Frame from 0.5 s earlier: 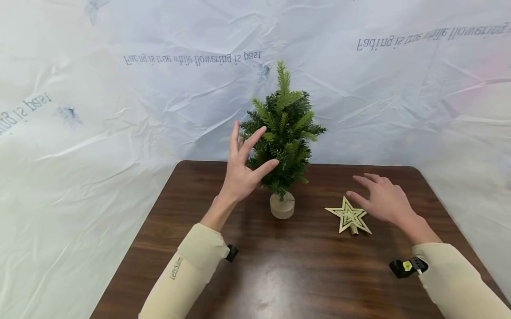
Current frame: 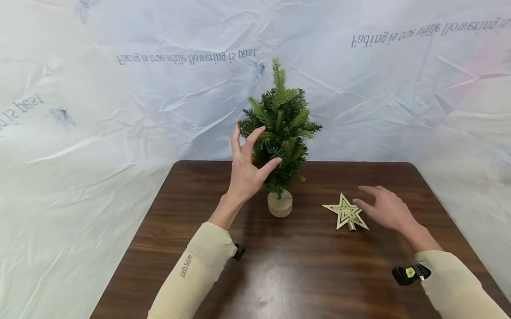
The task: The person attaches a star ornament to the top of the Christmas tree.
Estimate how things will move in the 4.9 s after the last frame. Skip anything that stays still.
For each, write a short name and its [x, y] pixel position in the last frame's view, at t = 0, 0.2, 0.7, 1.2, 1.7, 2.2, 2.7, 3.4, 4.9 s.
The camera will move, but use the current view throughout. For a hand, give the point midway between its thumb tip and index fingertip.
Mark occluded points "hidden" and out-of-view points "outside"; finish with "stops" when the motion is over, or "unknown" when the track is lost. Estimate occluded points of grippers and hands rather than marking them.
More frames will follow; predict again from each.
gold star tree topper: [346, 213] [346, 213] [346, 213] [346, 213] [346, 213] [346, 212] [345, 211] [346, 204] [352, 161]
right hand: [359, 195] [361, 203] [367, 220] [369, 225] [367, 225] [366, 225] [363, 224] [360, 216] [369, 176]

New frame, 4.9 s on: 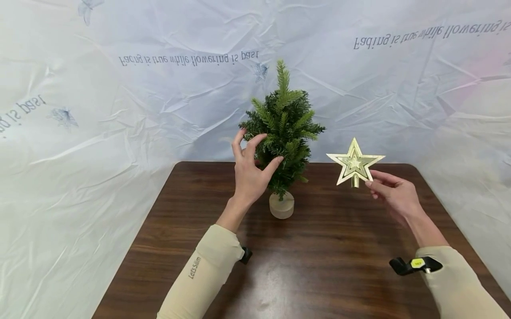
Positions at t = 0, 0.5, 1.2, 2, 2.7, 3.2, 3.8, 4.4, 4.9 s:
gold star tree topper: [354, 163] [359, 147] [358, 130] [356, 113] [353, 100] [348, 93] [343, 80] [327, 65] [315, 54]
right hand: [371, 177] [374, 163] [374, 146] [373, 130] [371, 118] [366, 111] [360, 99] [345, 85] [334, 75]

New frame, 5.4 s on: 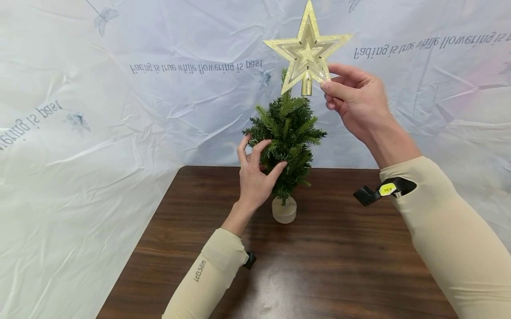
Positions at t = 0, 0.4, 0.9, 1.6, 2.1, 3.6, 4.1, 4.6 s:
gold star tree topper: [307, 53] [300, 44] [290, 21] [285, 21] [282, 24] [282, 34] [289, 41] [291, 49]
right hand: [325, 73] [318, 66] [310, 47] [304, 44] [302, 42] [302, 49] [307, 58] [309, 64]

